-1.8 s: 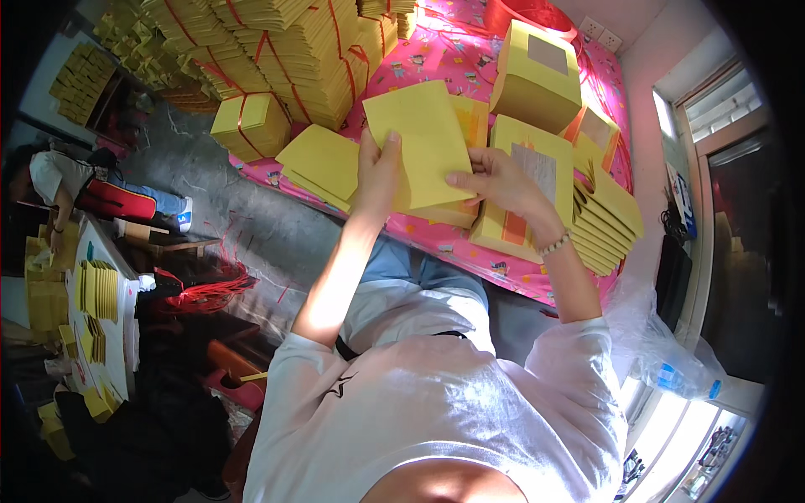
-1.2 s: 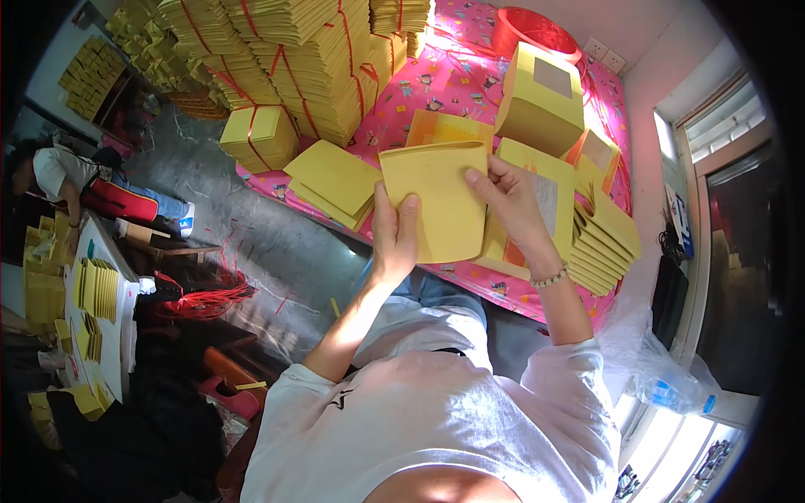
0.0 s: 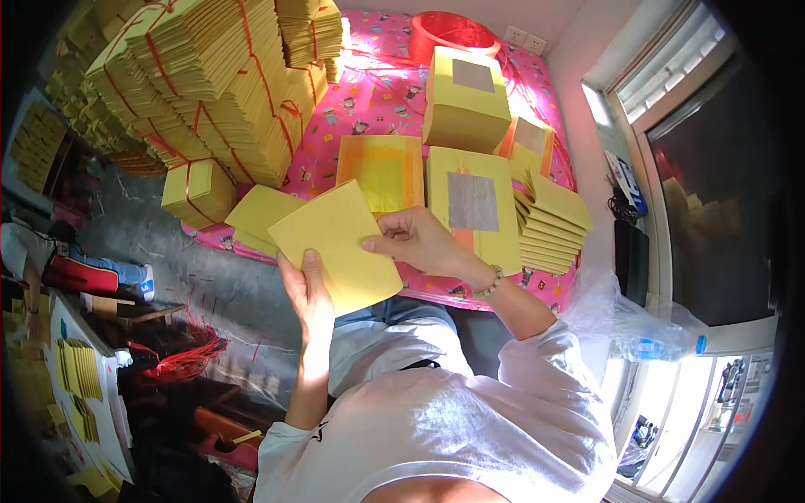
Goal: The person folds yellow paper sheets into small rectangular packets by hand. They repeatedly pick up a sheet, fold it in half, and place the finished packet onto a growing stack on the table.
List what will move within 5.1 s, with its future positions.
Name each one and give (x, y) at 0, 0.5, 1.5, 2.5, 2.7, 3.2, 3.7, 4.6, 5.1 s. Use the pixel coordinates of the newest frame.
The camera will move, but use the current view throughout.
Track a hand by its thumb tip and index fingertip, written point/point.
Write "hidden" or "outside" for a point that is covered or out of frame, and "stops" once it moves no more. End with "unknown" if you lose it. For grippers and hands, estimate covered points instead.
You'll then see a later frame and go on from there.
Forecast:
yellow paper sheet: (336, 248) (312, 250) (275, 226) stops
yellow paper sheet with gold foil: (381, 174) (381, 174) (381, 174) (381, 174) (381, 174) (376, 193) (373, 189) (374, 188) (375, 170)
left hand: (310, 252)/(303, 233) (305, 244)/(294, 226) (270, 232)/(264, 226) (265, 233)/(236, 234) (257, 238)/(225, 240) (344, 247)/(341, 225) (342, 246)/(341, 229) (356, 240)/(354, 221) (350, 204)/(353, 185)
right hand: (367, 244)/(376, 249) (383, 246)/(385, 243) (307, 207)/(313, 197) (405, 231)/(405, 211) (410, 251)/(410, 227) (410, 239)/(412, 233) (411, 232)/(413, 228) (411, 227)/(415, 226) (409, 195)/(434, 146)

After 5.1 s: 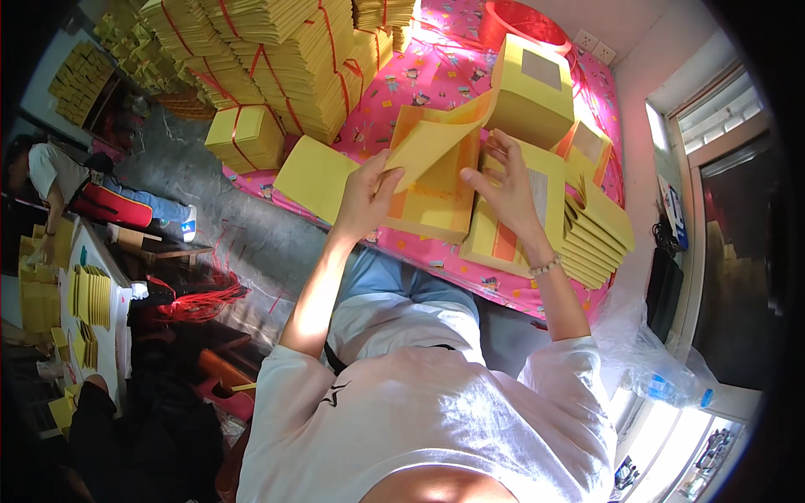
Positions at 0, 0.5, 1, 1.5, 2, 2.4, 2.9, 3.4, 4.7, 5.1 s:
yellow paper sheet with gold foil: (434, 141) (436, 150) (445, 169) (443, 173) (449, 176) (456, 189) (455, 189) (449, 196) (408, 201) (394, 193)
left hand: (401, 171)/(408, 153) (414, 181)/(409, 158) (427, 168)/(427, 141) (433, 164)/(442, 144) (431, 171)/(431, 143) (433, 189)/(428, 161) (430, 188)/(427, 164) (427, 190)/(422, 159) (387, 192)/(383, 165) (373, 182)/(372, 159)
right hand: (463, 174)/(496, 130) (434, 193)/(448, 139) (451, 165)/(456, 145) (457, 156)/(451, 153) (454, 178)/(459, 150) (458, 205)/(464, 166) (457, 206)/(465, 165) (462, 195)/(461, 169) (437, 201)/(436, 195) (426, 213)/(425, 209)

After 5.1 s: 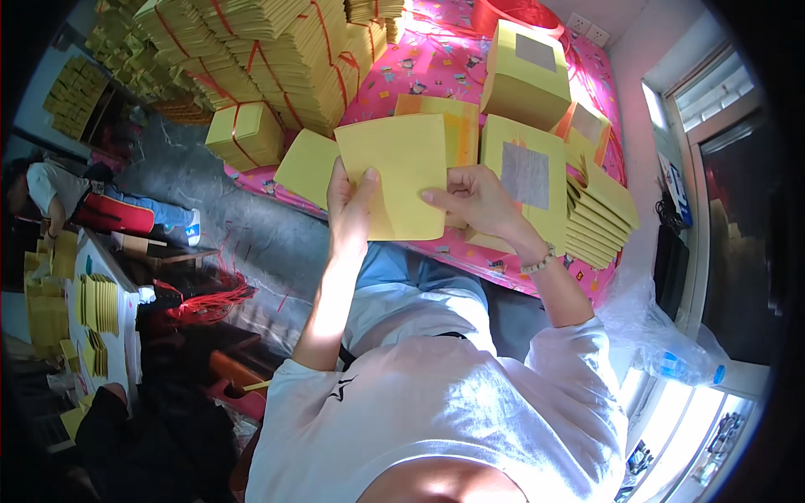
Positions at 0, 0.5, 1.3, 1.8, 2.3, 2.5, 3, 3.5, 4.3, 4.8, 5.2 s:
yellow paper sheet with gold foil: (395, 177) (353, 162) (316, 182) (318, 170) stops
yellow paper sheet with gold foil: (453, 128) (453, 128) (453, 128) (453, 128) (453, 128) (453, 128) (453, 128) (430, 148) (430, 149) (431, 143) (435, 138)
left hand: (374, 169)/(372, 147) (339, 164)/(331, 143) (308, 186)/(308, 170) (313, 179)/(310, 173) (320, 181)/(307, 182) (319, 180)/(299, 181) (312, 182)/(276, 184) (390, 204)/(386, 175) (388, 204)/(388, 178) (408, 188)/(418, 169) (404, 160)/(411, 141)
right hand: (428, 197)/(427, 194) (415, 202)/(419, 205) (360, 170)/(364, 166) (346, 149)/(350, 143) (348, 153)/(353, 145) (349, 146)/(353, 138) (447, 209)/(450, 189) (449, 204)/(452, 201) (449, 196)/(450, 194) (448, 186)/(452, 177) (455, 152)/(480, 118)

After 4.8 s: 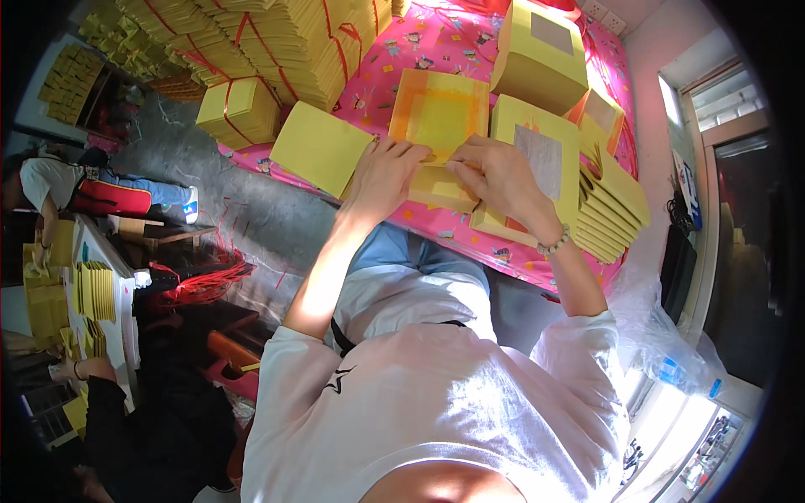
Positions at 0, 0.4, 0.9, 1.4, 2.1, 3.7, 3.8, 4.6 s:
yellow paper sheet with gold foil: (439, 122) (444, 115) (447, 116) (455, 124) (456, 133) (443, 165) (443, 166) (380, 162)
left hand: (412, 169)/(424, 149) (410, 141)/(418, 119) (417, 141)/(406, 116) (431, 125)/(434, 102) (435, 120)/(437, 104) (411, 152)/(411, 141) (410, 152)/(410, 142) (350, 151)/(355, 142)
right hand: (456, 169)/(461, 160) (465, 134)/(493, 98) (445, 161)/(453, 115) (462, 123)/(462, 110) (465, 126)/(464, 113) (480, 132)/(472, 126) (481, 131)/(474, 126) (411, 161)/(409, 157)

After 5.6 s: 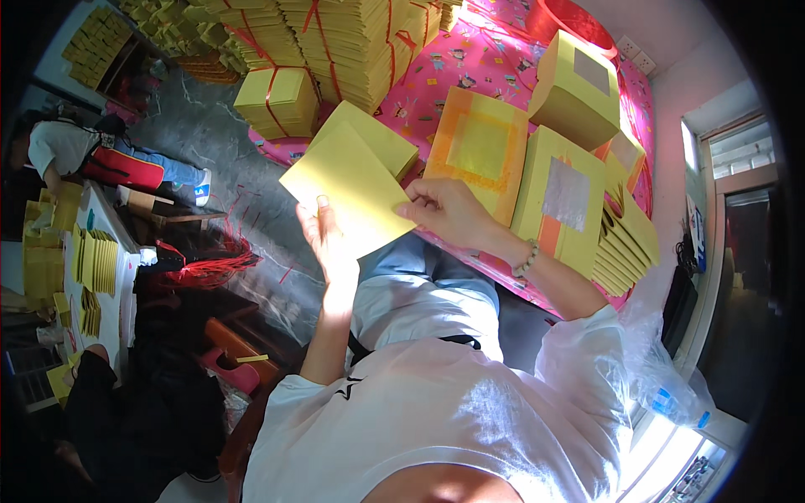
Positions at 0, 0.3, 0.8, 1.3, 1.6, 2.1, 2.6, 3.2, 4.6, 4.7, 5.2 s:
yellow paper sheet with gold foil: (348, 189) (347, 149) (360, 151) stops
yellow paper sheet with gold foil: (479, 147) (479, 147) (479, 147) (479, 147) (479, 147) (481, 150) (482, 149) (481, 150) (496, 150) (494, 154) (489, 156)
left hand: (321, 197)/(321, 187) (329, 157)/(329, 148) (343, 157)/(339, 155) (334, 155)/(313, 155) (320, 159)/(306, 161) (419, 201)/(415, 172) (426, 204)/(426, 175) (429, 206)/(426, 177) (466, 154)/(448, 118) (468, 151)/(449, 111) (468, 144)/(473, 125)
right hand: (400, 208)/(408, 209) (395, 141)/(404, 141) (400, 145)/(408, 132) (482, 212)/(493, 191) (488, 217)/(497, 201) (494, 202)/(497, 200) (492, 201)/(498, 200) (493, 201)/(500, 202) (491, 177)/(494, 142) (494, 168)/(498, 141) (493, 162)/(494, 139)

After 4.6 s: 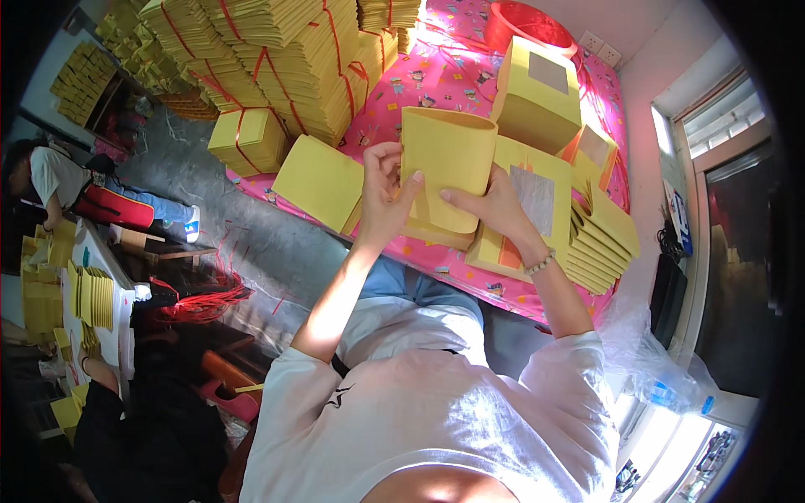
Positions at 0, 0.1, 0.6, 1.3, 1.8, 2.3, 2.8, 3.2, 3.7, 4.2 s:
yellow paper sheet with gold foil: (447, 167) (446, 171) (442, 173) (446, 174) (442, 181) (440, 187) (418, 201) (387, 203) (330, 191) (303, 181)
left hand: (421, 175)/(401, 142) (421, 172)/(401, 135) (421, 165)/(427, 146) (422, 170)/(424, 151) (419, 179)/(417, 156) (409, 174)/(414, 170) (391, 183)/(397, 172) (360, 186)/(365, 174) (301, 181)/(304, 163) (272, 183)/(271, 165)
right hand: (445, 194)/(449, 159) (448, 185)/(453, 158) (447, 179)/(449, 156) (450, 188)/(457, 156) (444, 197)/(449, 166) (448, 188)/(446, 173) (450, 164)/(445, 167) (417, 182)/(413, 185) (357, 190)/(363, 193) (336, 187)/(348, 192)

